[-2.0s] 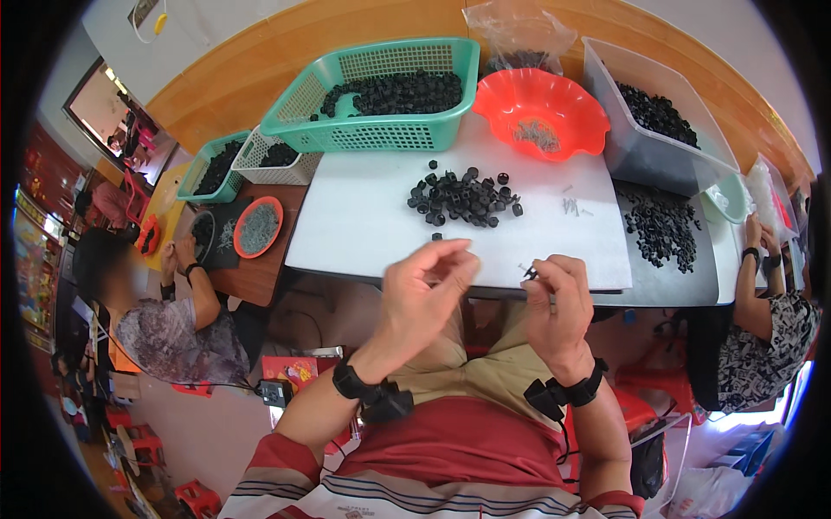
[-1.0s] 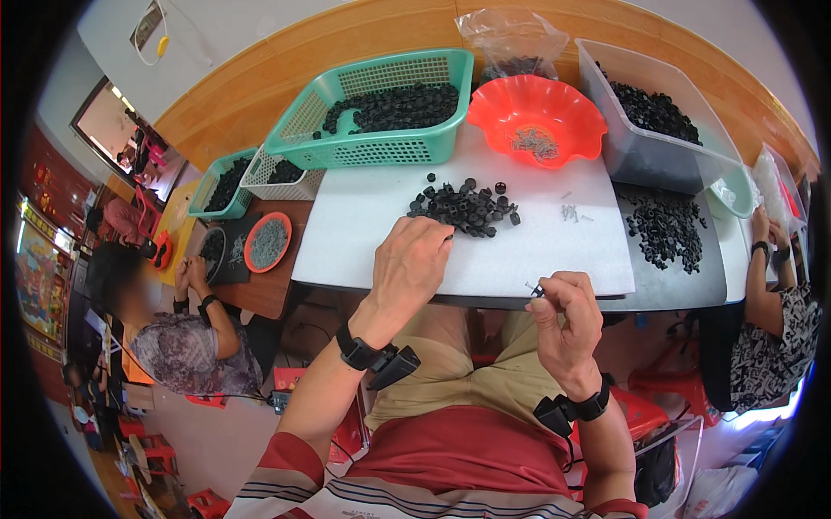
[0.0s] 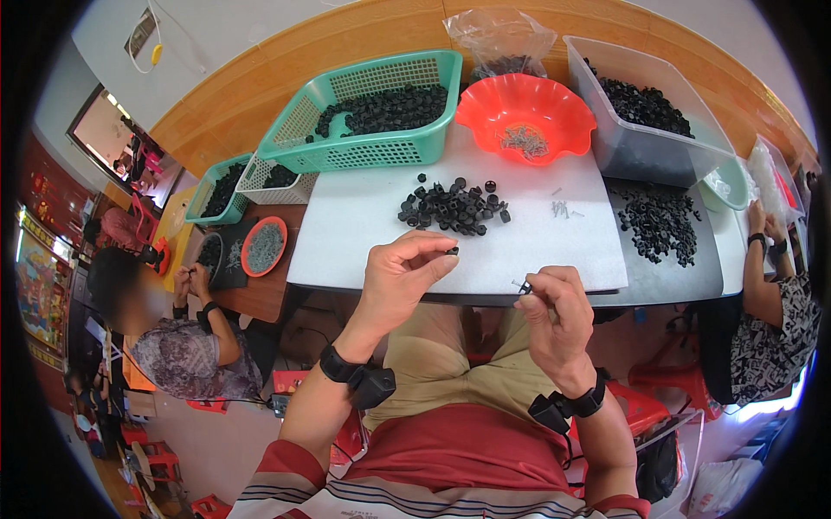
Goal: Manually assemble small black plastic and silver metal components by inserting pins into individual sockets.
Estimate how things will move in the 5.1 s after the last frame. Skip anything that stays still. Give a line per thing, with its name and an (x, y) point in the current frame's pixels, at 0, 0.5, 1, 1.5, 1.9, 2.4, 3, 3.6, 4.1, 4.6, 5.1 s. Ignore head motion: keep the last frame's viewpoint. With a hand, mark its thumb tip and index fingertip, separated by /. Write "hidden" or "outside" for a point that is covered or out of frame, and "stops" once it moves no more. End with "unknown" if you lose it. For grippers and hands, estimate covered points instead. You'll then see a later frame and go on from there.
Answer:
round black plastic socket cap: (453, 250) (458, 269) (467, 286) (476, 293) (481, 298) (488, 302) (492, 303) (503, 317) (505, 332) (502, 340) (507, 332)
small black insert with metal pins: (525, 287) (505, 290) (486, 297) (485, 299) (488, 302) (493, 306) hidden hidden hidden hidden hidden
left hand: (450, 261)/(453, 242) (442, 272)/(453, 255) (445, 285)/(462, 266) (457, 295)/(470, 278) (463, 299)/(475, 283) (471, 304)/(481, 292) (479, 307)/(487, 293) (489, 323)/(499, 310) (491, 334)/(502, 320) (490, 338)/(489, 316) (501, 336)/(500, 315)
right hand: (517, 296)/(528, 279) (498, 300)/(509, 279) (483, 307)/(489, 286) (481, 309)/(486, 288) (485, 310)/(489, 293) (489, 314)/(496, 294) (501, 312)/(501, 297) (502, 322)/(510, 313) (499, 339)/(510, 325) (492, 351)/(493, 327) (504, 336)/(503, 323)

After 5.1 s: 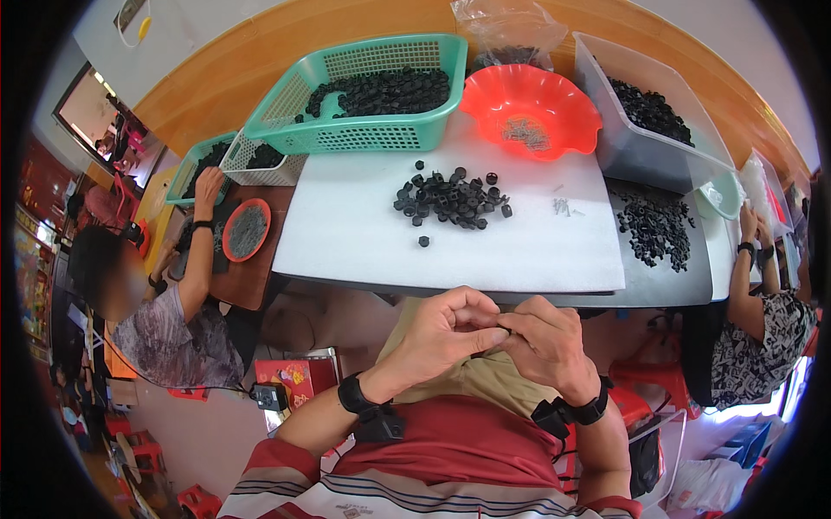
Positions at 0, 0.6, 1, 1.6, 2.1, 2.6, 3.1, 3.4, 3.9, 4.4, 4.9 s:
round black plastic socket cap: (504, 331) (453, 289) (398, 242) hidden hidden hidden hidden hidden hidden hidden (405, 239)
left hand: (498, 335)/(497, 313) (453, 303)/(452, 281) (398, 249)/(394, 236) (395, 243)/(391, 232) (395, 243)/(391, 232) (398, 244)/(395, 231) (401, 241)/(397, 230) stops
right hand: (500, 334)/(501, 321) (507, 308)/(514, 287) (524, 275)/(528, 260) (525, 279)/(526, 266) (525, 282)/(526, 270) (529, 285)/(529, 274) (530, 276)/(531, 267) (532, 272)/(533, 263) (537, 267)/(537, 260) stops

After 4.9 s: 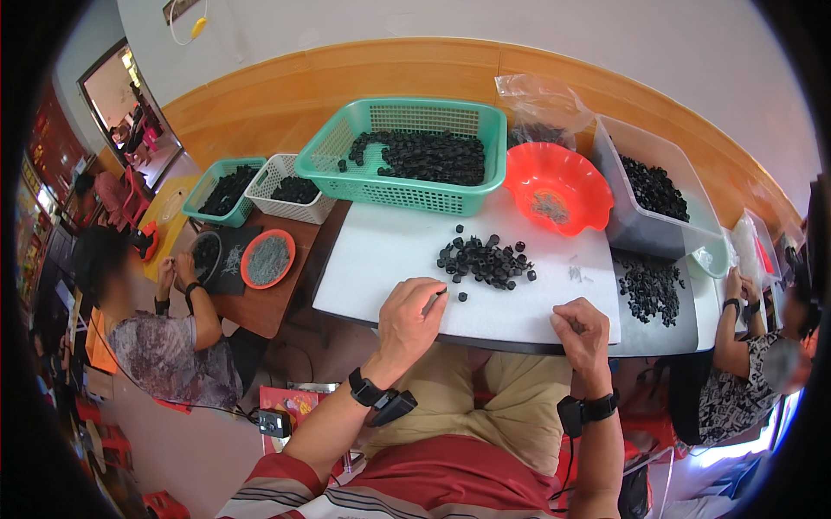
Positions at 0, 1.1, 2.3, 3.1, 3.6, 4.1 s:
left hand: (441, 298)/(441, 286) (442, 297)/(438, 284) (379, 164)/(377, 150) (436, 275)/(434, 263) unknown
right hand: (555, 319)/(555, 314) (555, 314)/(556, 309) (553, 312)/(553, 307) (547, 311)/(548, 305) (593, 283)/(594, 270) (594, 281)/(592, 269)

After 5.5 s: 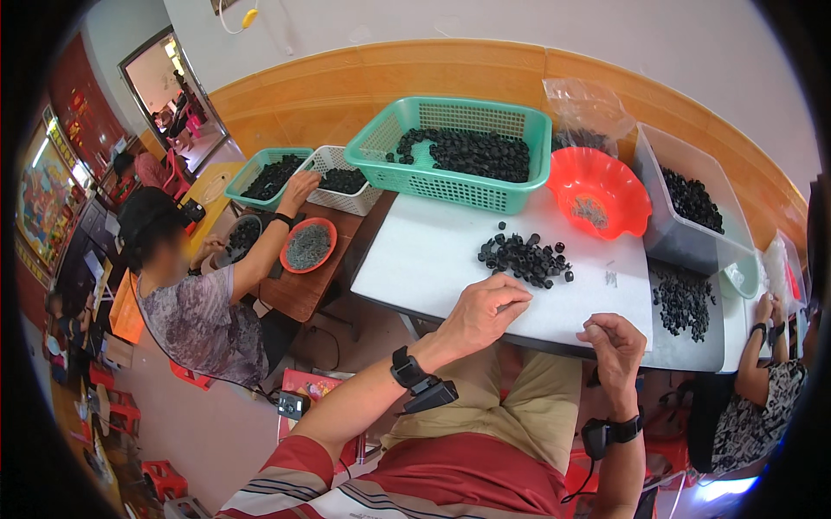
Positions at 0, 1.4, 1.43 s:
left hand: (524, 306)/(528, 297) (556, 349)/(562, 324) (555, 350)/(562, 325)
right hand: (590, 328)/(588, 322) (571, 341)/(571, 333) (570, 342)/(569, 334)

